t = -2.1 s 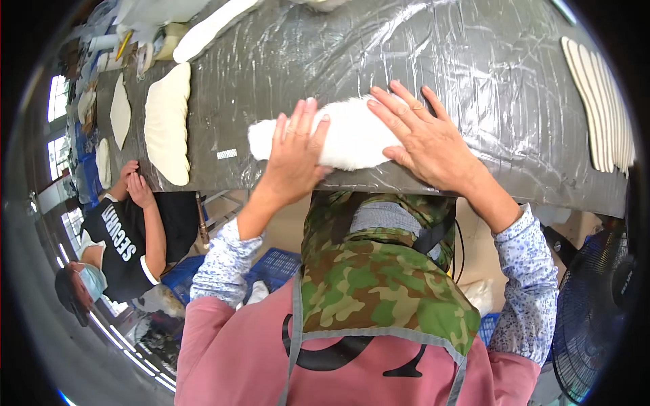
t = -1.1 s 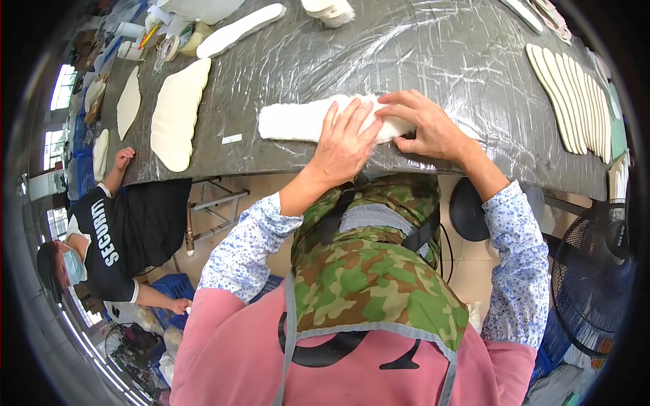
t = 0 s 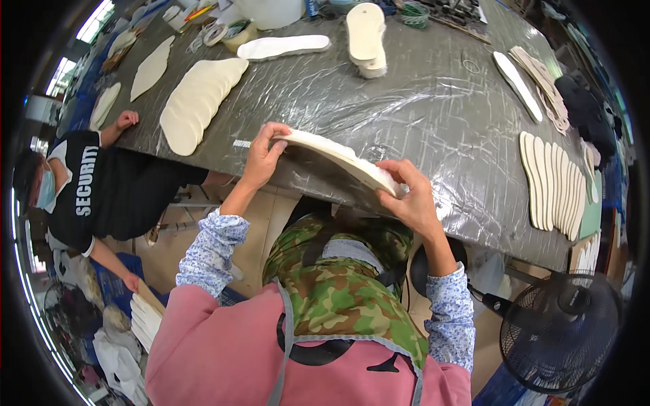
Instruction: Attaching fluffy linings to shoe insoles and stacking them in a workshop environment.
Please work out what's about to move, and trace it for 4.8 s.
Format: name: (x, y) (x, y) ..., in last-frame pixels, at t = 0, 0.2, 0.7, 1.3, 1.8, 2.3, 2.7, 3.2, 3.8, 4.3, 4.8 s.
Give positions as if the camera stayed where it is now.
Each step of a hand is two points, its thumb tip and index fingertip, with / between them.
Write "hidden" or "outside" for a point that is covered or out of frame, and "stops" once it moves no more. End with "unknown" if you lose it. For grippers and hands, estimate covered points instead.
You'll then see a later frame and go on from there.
beige insole with fluffy lining attached: (340, 155) (325, 153) (311, 159) (331, 149) (344, 144) (353, 140) (351, 143) (347, 143) (345, 144) (347, 144) (364, 141)
left hand: (284, 141)/(286, 131) (283, 148)/(278, 132) (310, 195)/(318, 188) (327, 194)/(318, 183) (336, 187)/(328, 176) (332, 182)/(330, 178) (338, 178)/(334, 179) (333, 178)/(329, 180) (330, 176)/(326, 183) (330, 179)/(325, 184) (338, 170)/(331, 168)
right hand: (382, 190)/(381, 166) (362, 196)/(357, 167) (334, 198)/(333, 184) (337, 192)/(347, 181) (347, 180)/(354, 180) (349, 176)/(354, 176) (360, 174)/(361, 169) (373, 167)/(371, 168) (370, 168)/(367, 174) (372, 169)/(369, 173) (383, 172)/(379, 177)

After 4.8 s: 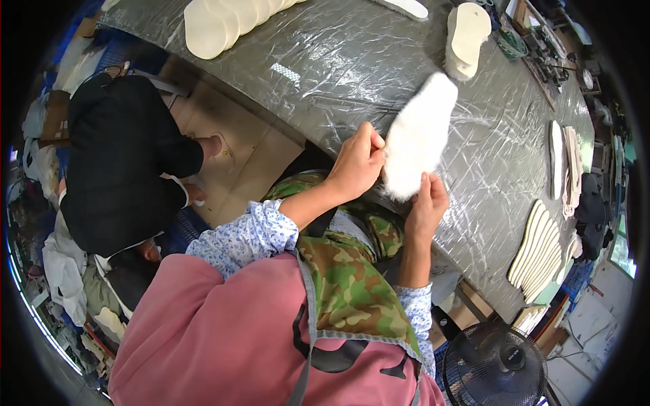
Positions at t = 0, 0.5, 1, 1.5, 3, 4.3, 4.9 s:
beige insole with fluffy lining attached: (419, 135) (444, 205) (422, 206) (419, 194) (397, 171) (393, 166) (400, 143)
left hand: (379, 150)/(373, 145) (414, 191)/(443, 173) (393, 193)/(408, 191) (385, 184)/(402, 165) (384, 152)/(390, 145) (373, 166)/(389, 154) (392, 139)/(397, 119)
right hand: (421, 174)/(413, 175) (433, 210)/(439, 185) (430, 214)/(430, 200) (440, 209)/(442, 192) (403, 147)/(400, 148) (402, 152)/(406, 146) (406, 151)/(415, 141)

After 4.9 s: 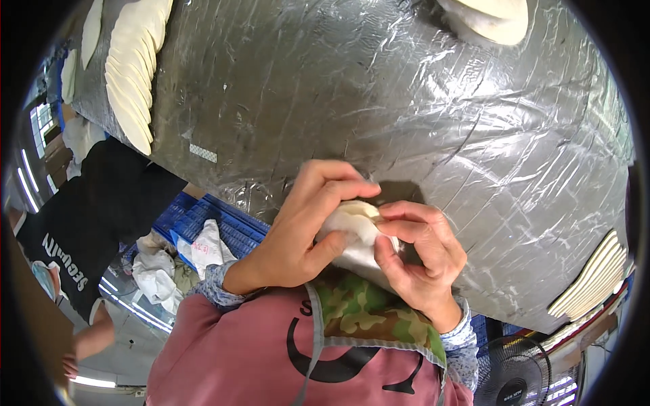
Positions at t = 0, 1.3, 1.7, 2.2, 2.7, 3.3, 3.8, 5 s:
beige insole with fluffy lining attached: (360, 235) (314, 329) (317, 314) (421, 222) (418, 168) hidden (539, 11) (567, 42)
white fluffy lining with creased backing: outside outside outside outside outside outside outside (400, 246)
left hand: (346, 230)/(361, 179) (283, 342)/(289, 309) (228, 314)/(244, 309) (276, 187)/(270, 156) (378, 129)/(381, 70) outside (520, 35)/outside (436, 257)/(470, 249)
right hand: (380, 231)/(388, 226) (340, 325)/(337, 329) (375, 327)/(362, 334) (421, 272)/(427, 262) (439, 209)/(474, 193) unknown

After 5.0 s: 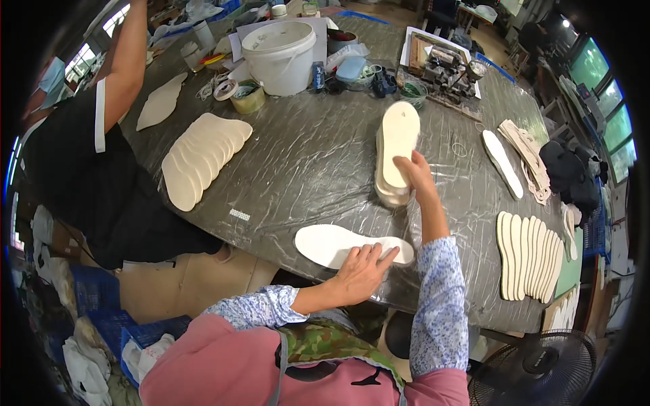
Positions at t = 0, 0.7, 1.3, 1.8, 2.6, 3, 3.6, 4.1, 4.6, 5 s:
beige insole with fluffy lining attached: (400, 143) (388, 128) stops
white fluffy lining with creased backing: (350, 249) (355, 255) (366, 262) stops
white fluffy lining with smooth backing: (503, 163) (503, 163) (503, 163) (503, 163) (503, 158) (474, 171) (455, 193) (427, 224) (431, 232) (438, 230)
left hand: (378, 273)/(392, 248) (340, 272)/(357, 255) (295, 239)/(298, 227) (285, 225)/(290, 219) (282, 233)/(288, 233) (291, 235)/(297, 233) (296, 235)/(302, 235) (292, 231)/(299, 231) (316, 219)/(325, 214) (353, 221)/(362, 215)
right hand: (400, 150)/(406, 149) (408, 267)/(415, 252) (418, 278)/(420, 275) (526, 273)/(527, 269) (500, 183)/(515, 165) (470, 188)/(484, 172) (456, 220)/(457, 207) (461, 243)/(448, 227) (470, 236)/(465, 224) (516, 245)/(509, 241)

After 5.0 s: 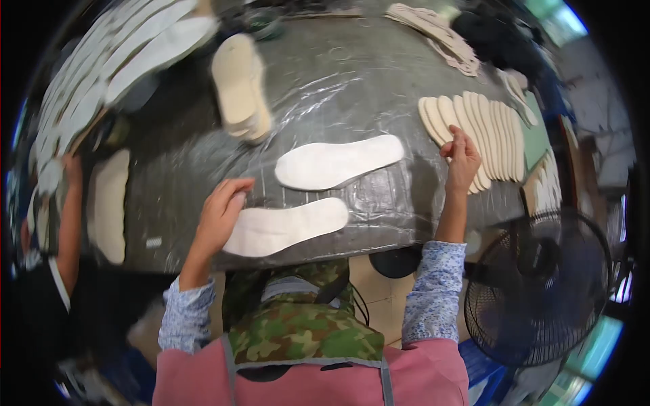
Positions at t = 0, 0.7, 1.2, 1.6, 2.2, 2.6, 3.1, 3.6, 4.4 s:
beige foam insole marked 4: (516, 143) (516, 143) (516, 143) (516, 143) (497, 126) (595, 87) (321, 186) (264, 280) (266, 231)
left hand: (241, 197)/(249, 185) (202, 212)/(209, 201) (219, 226)/(226, 213) (220, 201)/(229, 188) (460, 164)/(469, 159) (477, 150)/(478, 147) (243, 173)/(211, 117) (218, 278)/(214, 272) (224, 249)/(219, 232)
right hand: (455, 134)/(445, 132) (517, 166)/(519, 168) (501, 91)/(499, 98) (517, 142)/(513, 145) (492, 149)/(486, 149) (602, 124)/(597, 115) (428, 220)/(396, 207) (369, 268)/(355, 256) (364, 219)/(366, 215)

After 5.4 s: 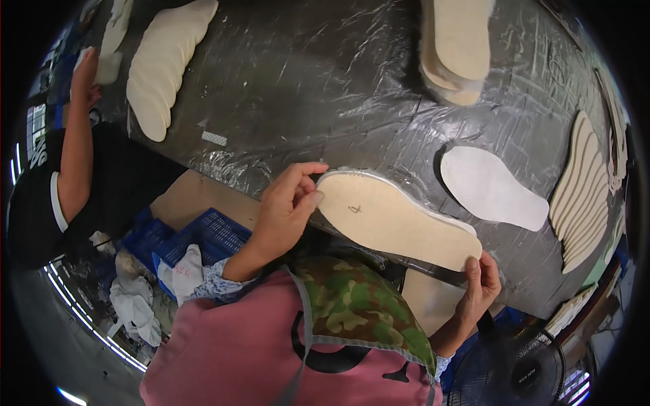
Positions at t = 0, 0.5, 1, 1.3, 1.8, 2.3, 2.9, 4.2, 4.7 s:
beige foam insole marked 4: (398, 220) (395, 218) (397, 218) (400, 219) (406, 222) (406, 222) (398, 220) (402, 225) (385, 213)
left hand: (316, 196)/(322, 168) (318, 194)/(324, 168) (315, 194)/(322, 170) (312, 195)/(318, 174) (306, 191)/(311, 173) (305, 189)/(309, 171) (315, 197)/(322, 180) (384, 231)/(409, 194) (341, 198)/(359, 158)
right hand: (472, 260)/(475, 252) (475, 259)/(477, 251) (472, 259)/(475, 251) (469, 257)/(473, 249) (464, 250)/(466, 243) (460, 246)/(463, 243) (465, 247)/(482, 249) (418, 254)/(454, 214) (414, 245)/(438, 215)

